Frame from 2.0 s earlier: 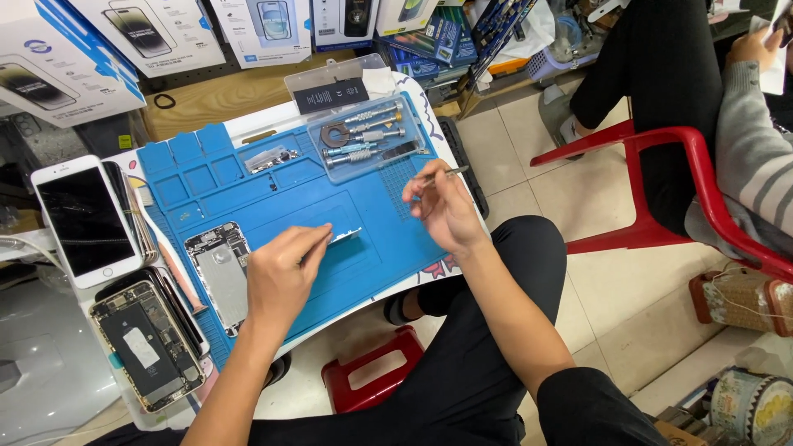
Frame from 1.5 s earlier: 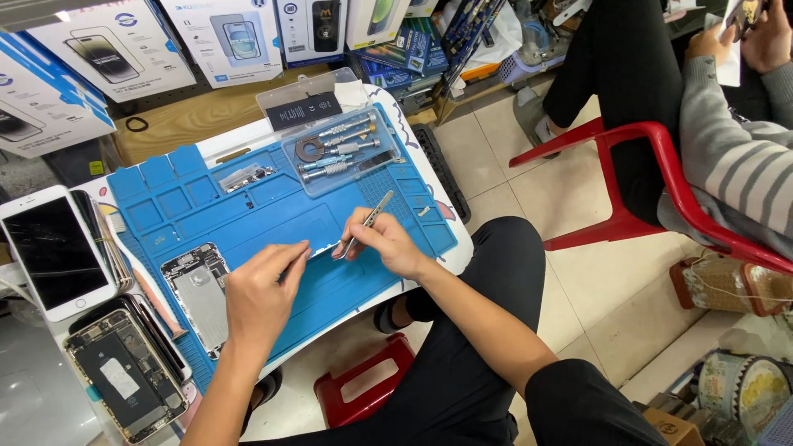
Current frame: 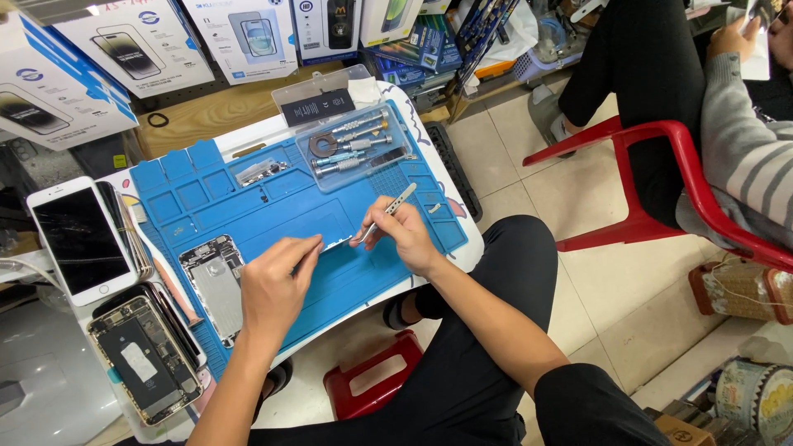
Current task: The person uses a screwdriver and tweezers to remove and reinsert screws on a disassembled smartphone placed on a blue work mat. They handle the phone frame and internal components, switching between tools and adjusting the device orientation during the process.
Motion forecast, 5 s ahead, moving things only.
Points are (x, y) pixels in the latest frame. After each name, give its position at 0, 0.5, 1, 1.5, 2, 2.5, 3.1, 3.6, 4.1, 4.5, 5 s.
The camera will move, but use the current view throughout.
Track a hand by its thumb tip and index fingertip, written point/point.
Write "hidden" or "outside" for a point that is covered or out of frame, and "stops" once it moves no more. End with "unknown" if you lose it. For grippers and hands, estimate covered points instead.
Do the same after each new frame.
white phone screen assembly: (323, 249) (324, 248) (326, 249) (323, 248) (324, 249) (323, 249) (324, 250) (321, 250) (321, 248) (301, 264) (323, 246)
curved metal tweezers: (387, 212) (364, 256) (364, 245) (380, 249) (351, 267) (351, 279) (357, 291) (373, 287) (389, 229) (334, 287) (401, 206)
right hand: (371, 212)/(365, 228) (343, 278)/(345, 288) (345, 260)/(337, 267) (359, 279)/(357, 271) (338, 295)/(344, 288) (345, 302)/(346, 295) (352, 308)/(351, 308) (357, 302)/(352, 304) (364, 248)/(359, 243) (326, 303)/(318, 306) (377, 210)/(366, 217)

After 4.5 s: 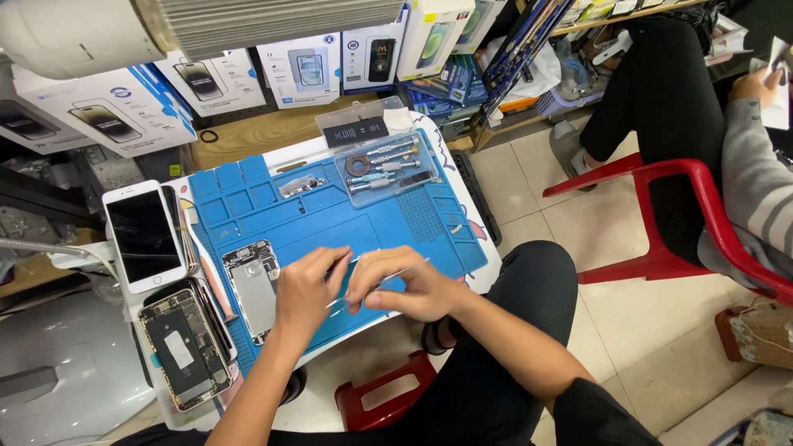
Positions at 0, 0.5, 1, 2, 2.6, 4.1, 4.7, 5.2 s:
white phone screen assembly: (332, 270) (353, 255) stops
curved metal tweezers: (367, 287) (429, 221) (401, 238) (383, 262) (417, 234) (413, 238) (393, 237) (393, 242)
right hand: (359, 301)/(351, 304) (407, 224)/(396, 229) (374, 246)/(374, 242) (361, 276)/(365, 274) (389, 246)/(392, 245) (388, 243)/(384, 239) (372, 244)/(369, 242) (368, 246)/(369, 242)

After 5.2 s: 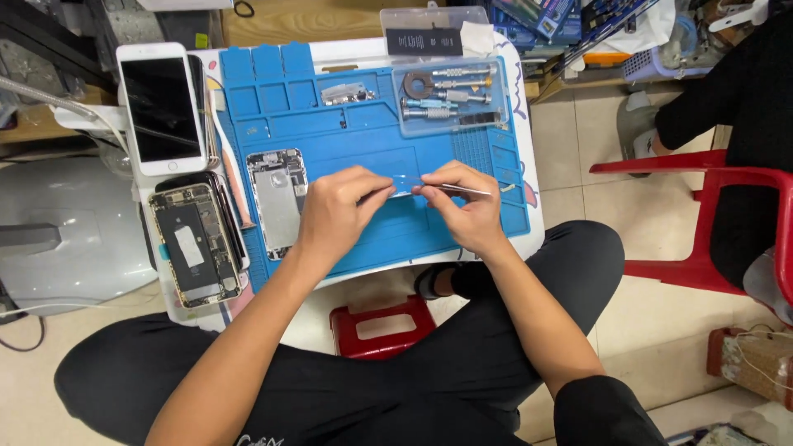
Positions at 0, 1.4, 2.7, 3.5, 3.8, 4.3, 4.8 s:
curved metal tweezers: (449, 188) (443, 207) (457, 179) (458, 178) (458, 177) (465, 169) (443, 176)
right hand: (419, 186)/(421, 181) (413, 197)/(407, 202) (438, 185)/(433, 186) (437, 183)/(433, 184) (437, 183)/(434, 184) (445, 174)/(444, 173) (451, 174)/(441, 175)

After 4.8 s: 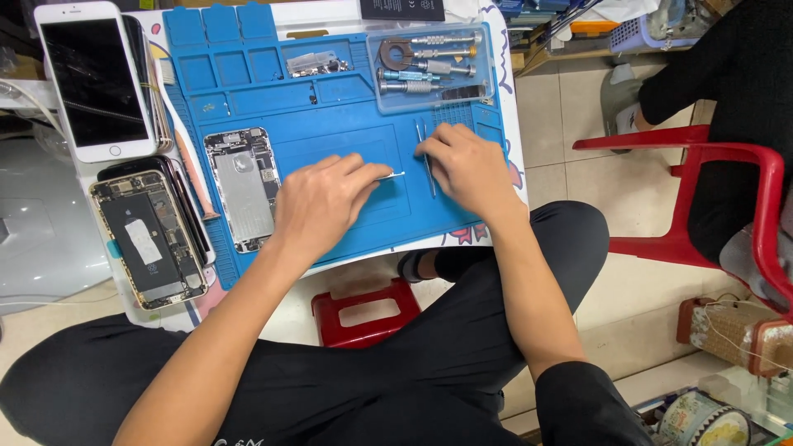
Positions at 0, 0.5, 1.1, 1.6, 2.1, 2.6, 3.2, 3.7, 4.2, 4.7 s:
silver-gray precision screwdriver: (440, 67) (439, 64) (501, 99) (465, 134) (522, 102) (419, 149) (443, 133) (432, 150) (421, 156) (417, 155)
right hand: (434, 155)/(424, 156) (455, 69)/(452, 60) (485, 96)/(485, 91) (446, 144)/(445, 129) (482, 115)/(566, 68) (406, 157)/(402, 120) (423, 146)/(468, 89) (409, 164)/(464, 112) (405, 166)/(451, 121) (403, 163)/(441, 119)

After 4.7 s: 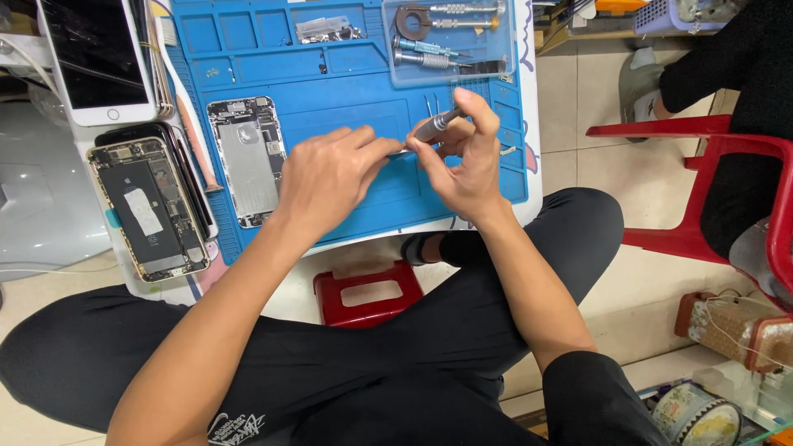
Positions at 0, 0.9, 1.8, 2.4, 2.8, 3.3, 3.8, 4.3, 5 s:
white phone screen assembly: (394, 154) (395, 155) (395, 154) (394, 154) (395, 155) (395, 154) (393, 154) (398, 156) (358, 161)
silver-gray precision screwdriver: (430, 129) (429, 128) (420, 135) (414, 140) (412, 135) (414, 138) (425, 131) (500, 68) (453, 42)
left hand: (385, 156)/(389, 155) (384, 156)/(389, 157) (382, 155)/(390, 154) (383, 158)/(391, 157) (386, 156)/(394, 156) (384, 157)/(392, 156) (382, 160)/(392, 153) (355, 157)/(395, 152) (357, 173)/(386, 159)
right hand: (413, 139)/(457, 92) (410, 142)/(447, 94) (415, 127)/(421, 117) (402, 146)/(410, 126) (409, 136)/(405, 117) (410, 129)/(410, 119) (405, 139)/(427, 103) (476, 49)/(505, 68) (463, 50)/(455, 49)

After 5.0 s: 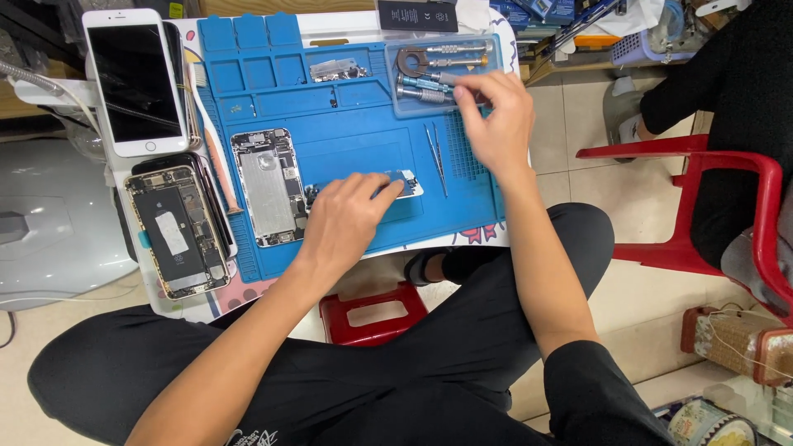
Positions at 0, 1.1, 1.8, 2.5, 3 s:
left hand: (368, 198)/(395, 184) (383, 217)/(399, 199) (387, 216)/(382, 170) (374, 177)/(369, 162) (365, 164)/(367, 173)
right hand: (460, 88)/(453, 87) (520, 170)/(517, 166) (509, 174)/(508, 172) (501, 178)/(505, 175) (508, 173)/(509, 172)

